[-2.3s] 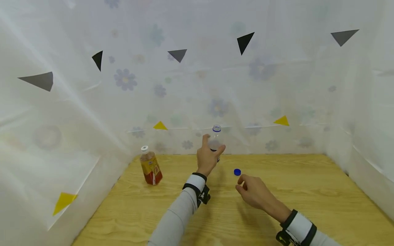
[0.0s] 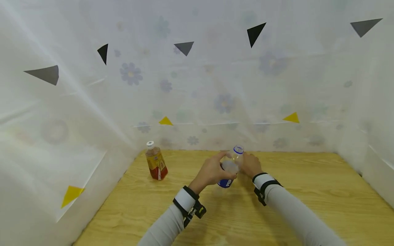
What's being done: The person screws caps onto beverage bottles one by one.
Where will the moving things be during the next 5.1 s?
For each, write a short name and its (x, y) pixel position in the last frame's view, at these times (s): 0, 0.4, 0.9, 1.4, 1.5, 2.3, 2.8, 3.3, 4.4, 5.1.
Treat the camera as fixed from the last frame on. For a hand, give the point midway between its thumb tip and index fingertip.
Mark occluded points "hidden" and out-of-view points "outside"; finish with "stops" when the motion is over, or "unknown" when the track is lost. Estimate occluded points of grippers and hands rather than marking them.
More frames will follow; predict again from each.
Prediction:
blue bottle cap: hidden hidden hidden (251, 158) (252, 163) (257, 174) (249, 143) (243, 147) stops
right hand: (241, 160) (239, 165) (245, 167) (252, 161) (253, 164) (254, 174) (248, 144) (243, 148) (241, 152) (242, 147)

